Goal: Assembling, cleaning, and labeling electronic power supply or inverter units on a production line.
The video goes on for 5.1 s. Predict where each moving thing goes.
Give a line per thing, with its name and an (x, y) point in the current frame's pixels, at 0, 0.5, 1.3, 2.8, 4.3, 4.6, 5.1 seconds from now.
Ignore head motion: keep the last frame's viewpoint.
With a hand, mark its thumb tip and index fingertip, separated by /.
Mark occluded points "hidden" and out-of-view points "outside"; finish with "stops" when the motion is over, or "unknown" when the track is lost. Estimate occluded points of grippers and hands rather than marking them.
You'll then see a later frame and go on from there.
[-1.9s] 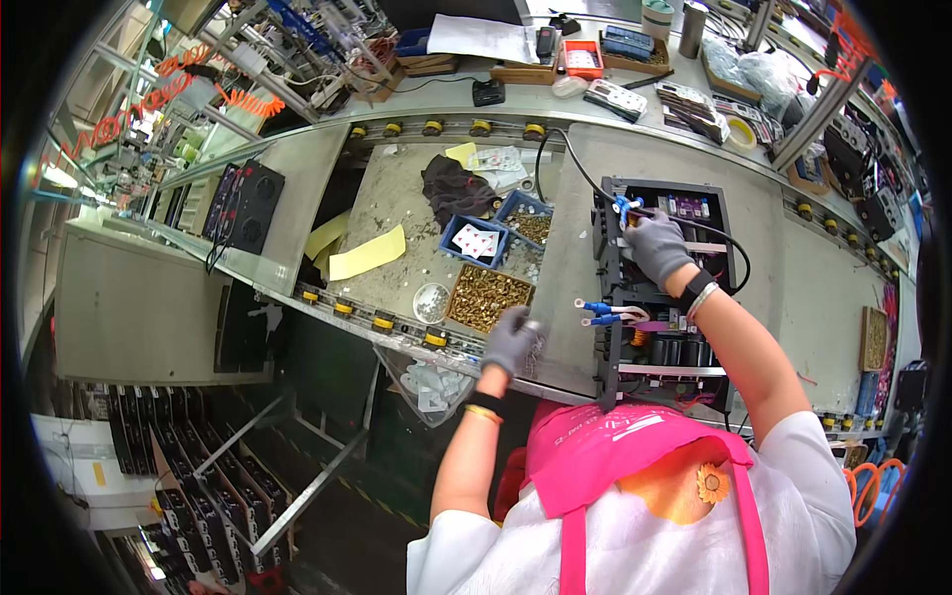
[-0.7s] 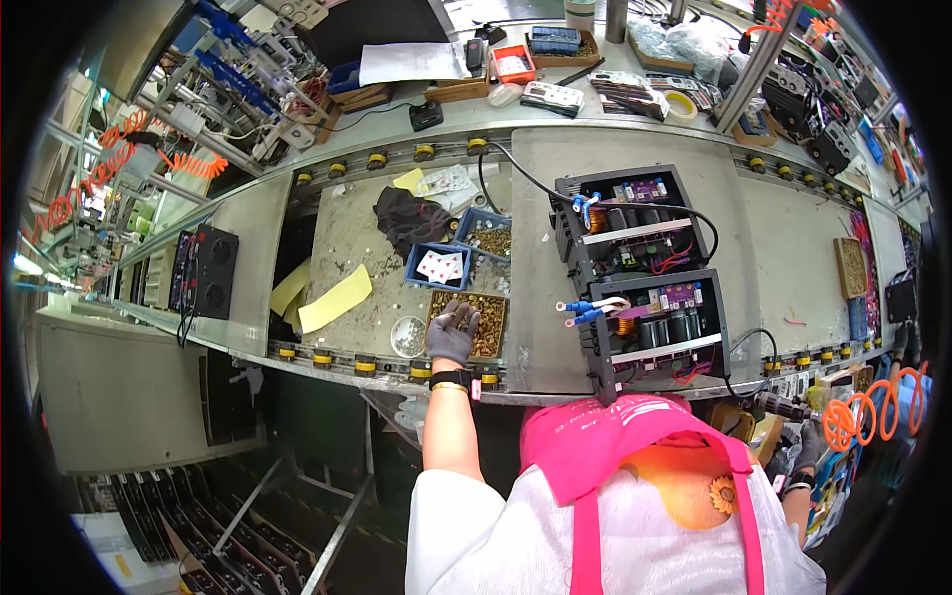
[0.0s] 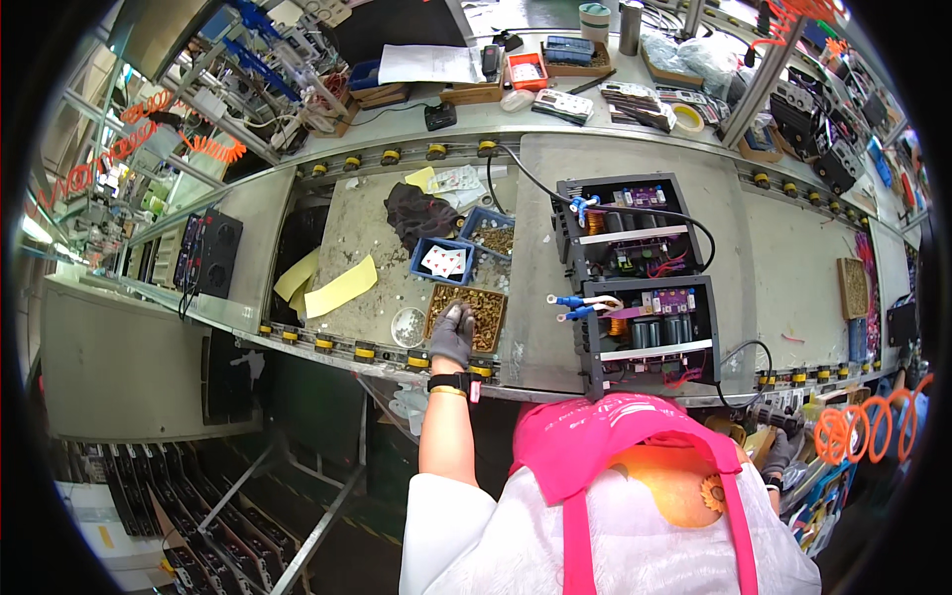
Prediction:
pneumatic screwdriver with orange coiled hose: (775, 419) (770, 410) (818, 412) (819, 360) (773, 328) (751, 314) (739, 294)
left hand: (450, 308)/(453, 302) (485, 328)/(492, 327) (657, 376)/(665, 374) (577, 302)/(588, 322) (658, 324)/(647, 315) (660, 318)/(647, 311) (664, 288)/(660, 284)
right hand: (780, 432)/(796, 416) (767, 404)/(781, 409) (849, 425)/(854, 372) (844, 361)/(852, 296) (747, 319)/(762, 269) (727, 308)/(745, 263) (705, 294)/(715, 269)

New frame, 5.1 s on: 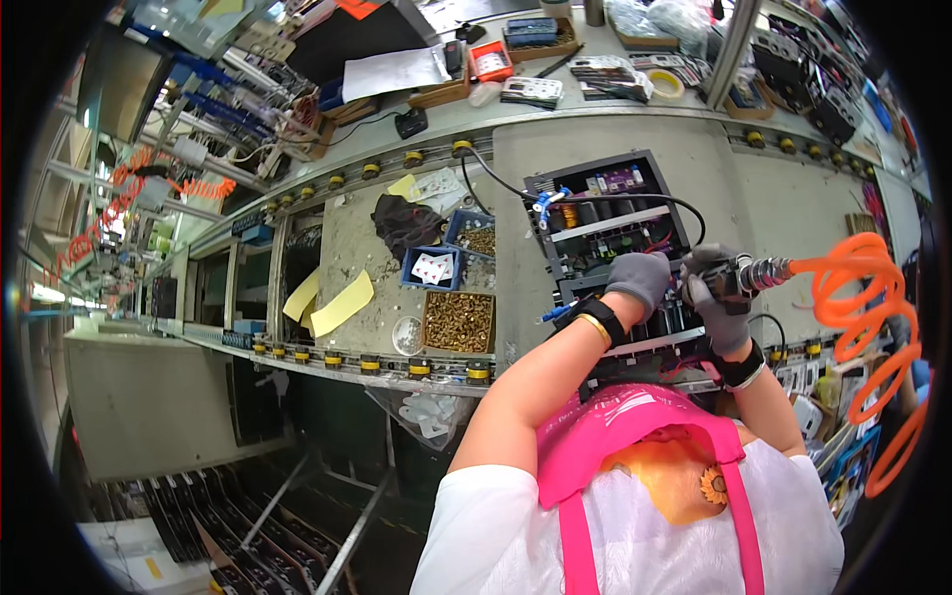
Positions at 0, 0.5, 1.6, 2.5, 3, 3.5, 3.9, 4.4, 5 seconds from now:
pneumatic screwdriver with orange coiled hose: (729, 278) (707, 279) (685, 338) (672, 380) (770, 324) (769, 384) (754, 390) (762, 390) (792, 387)
open black inverter unit with power cord: (607, 217) (607, 217) (589, 174) (591, 148) stops
left hand: (653, 272)/(650, 268) (650, 260)/(635, 250) (597, 175)/(590, 153) (590, 221)/(581, 214) (566, 325)/(574, 321) (624, 331)/(634, 338) (612, 327)/(624, 342) (630, 326)/(637, 346) (590, 275)/(591, 240)
right hand: (690, 282)/(699, 254) (674, 284)/(679, 244) (759, 309)/(779, 275) (652, 361)/(659, 328) (735, 311)/(765, 265) (739, 396)/(752, 322) (720, 410)/(735, 333) (731, 392)/(753, 328) (761, 387)/(791, 316)

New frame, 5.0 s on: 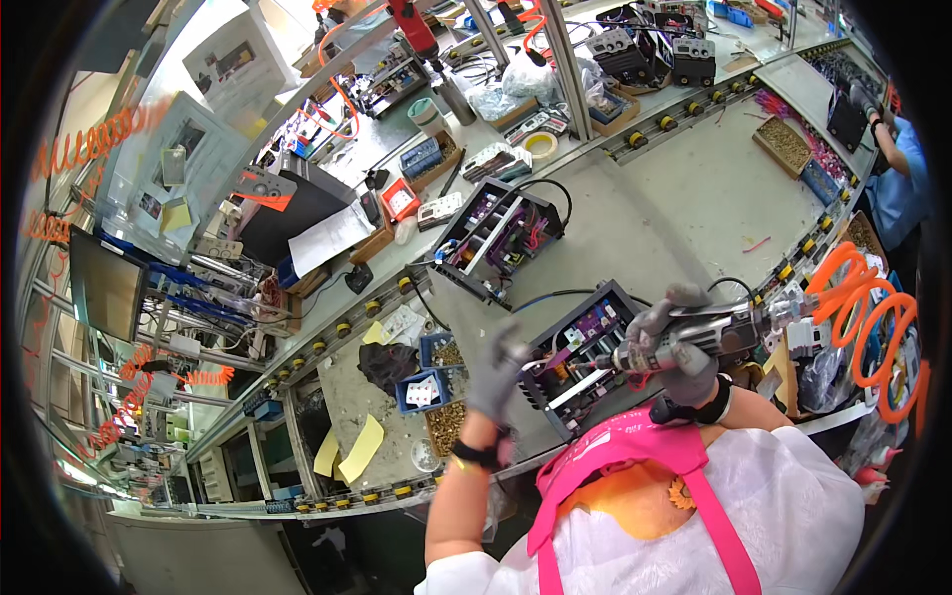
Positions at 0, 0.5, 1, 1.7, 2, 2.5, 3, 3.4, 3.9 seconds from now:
pneumatic screwdriver with orange coiled hose: (711, 333) (721, 331) (720, 329) (713, 313) (683, 315) (655, 331) (644, 332) (633, 296) (589, 280)
left hand: (522, 343)/(513, 317) (481, 294)/(490, 276) (482, 338)/(491, 305) (567, 338)/(563, 338) (567, 335)/(559, 336) (578, 334)/(563, 340) (584, 342)/(571, 343) (580, 348)/(566, 349) (568, 338)/(554, 340)
right hand: (678, 353)/(673, 282) (696, 351)/(695, 286) (697, 344)/(694, 279) (695, 327)/(690, 264) (653, 331)/(648, 273) (620, 346)/(613, 294) (610, 337)/(594, 299) (599, 315)/(590, 277) (573, 305)/(569, 282)

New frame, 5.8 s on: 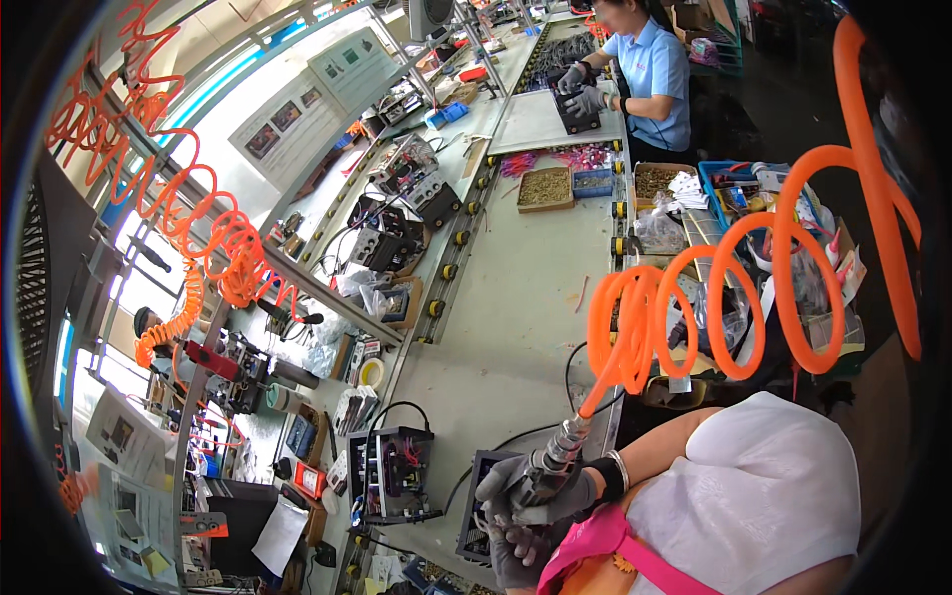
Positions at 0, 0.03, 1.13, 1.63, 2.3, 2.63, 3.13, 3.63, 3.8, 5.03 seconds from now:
pneumatic screwdriver with orange coiled hose: (547, 469) (550, 469) (566, 500) (554, 504) (542, 504) (506, 478) (503, 456) (454, 433) (437, 426) (431, 412)
small brass screw: hidden hidden hidden hidden hidden (419, 526) (420, 499) (388, 468) (372, 464) (380, 449)
left hand: (484, 527)/(498, 516) (486, 527)/(500, 517) (486, 515)/(510, 518) (485, 519)/(506, 522) (469, 524)/(492, 528) (425, 538)/(436, 525) (395, 510)/(381, 500) (404, 496)/(388, 489) (427, 498)/(412, 487) (394, 536)/(388, 528)
right hand: (522, 522)/(480, 495) (524, 523)/(481, 496) (561, 533)/(519, 505) (545, 537)/(508, 512) (534, 541)/(496, 514) (517, 507)/(478, 464) (503, 484)/(471, 448) (462, 460)/(431, 415) (441, 452)/(411, 408) (437, 428)/(408, 382)

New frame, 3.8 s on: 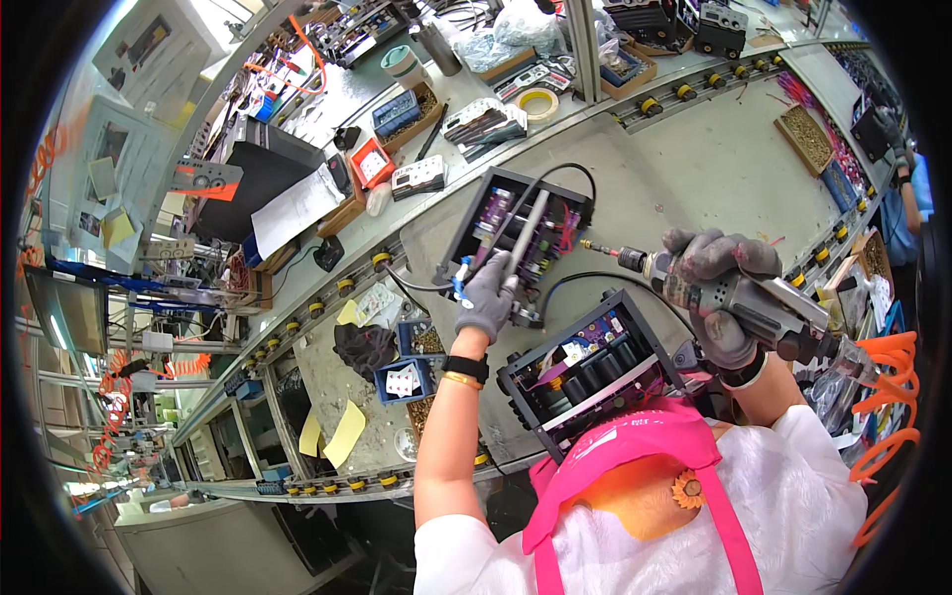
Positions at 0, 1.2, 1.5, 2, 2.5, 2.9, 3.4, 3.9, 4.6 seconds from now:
pneumatic screwdriver with orange coiled hose: (751, 305) (731, 271) (723, 276) (648, 208) (594, 193) (564, 174) (532, 154) (510, 139) (453, 172)
small brass screw: (586, 244) (596, 224) (586, 227) (516, 193) (507, 201) hidden hidden hidden hidden
left hand: (512, 279)/(505, 255) (439, 292)/(438, 278) (396, 234)/(385, 215) (476, 221)/(482, 228) (530, 222)/(517, 232) (511, 224)/(507, 231) (502, 234)/(493, 238) (495, 229)/(484, 225) (488, 231)/(482, 234)
right hand: (711, 328)/(740, 247) (728, 293)/(752, 209) (719, 293)/(744, 210) (640, 233)/(649, 146) (562, 214)/(553, 159) (530, 200)/(517, 158) (507, 189)/(494, 153) (493, 181)/(482, 156) (468, 205)/(460, 173)

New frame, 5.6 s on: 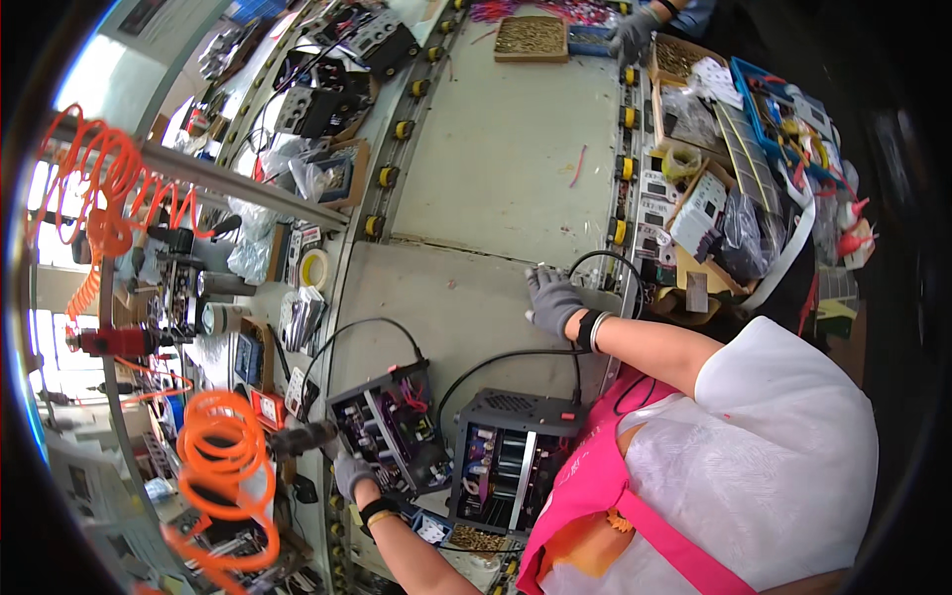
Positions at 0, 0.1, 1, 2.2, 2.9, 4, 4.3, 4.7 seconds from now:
open black inverter unit with power cord: (390, 431) (390, 431) (390, 431) (373, 479) (364, 466) stops
short wire with white connector: (533, 269) (520, 269) (519, 290) (410, 447) (400, 411) (410, 423) stops
left hand: (353, 456)/(348, 457) (348, 464)/(345, 466) (387, 526)/(378, 520) (398, 506)/(392, 504) (395, 483)/(390, 483) (407, 487)/(405, 486) stops
right hand: (529, 312)/(532, 269) (527, 325)/(528, 282) (508, 285)/(506, 284) (421, 459)/(418, 457) (412, 423)/(406, 423) (417, 435)/(414, 432) stops

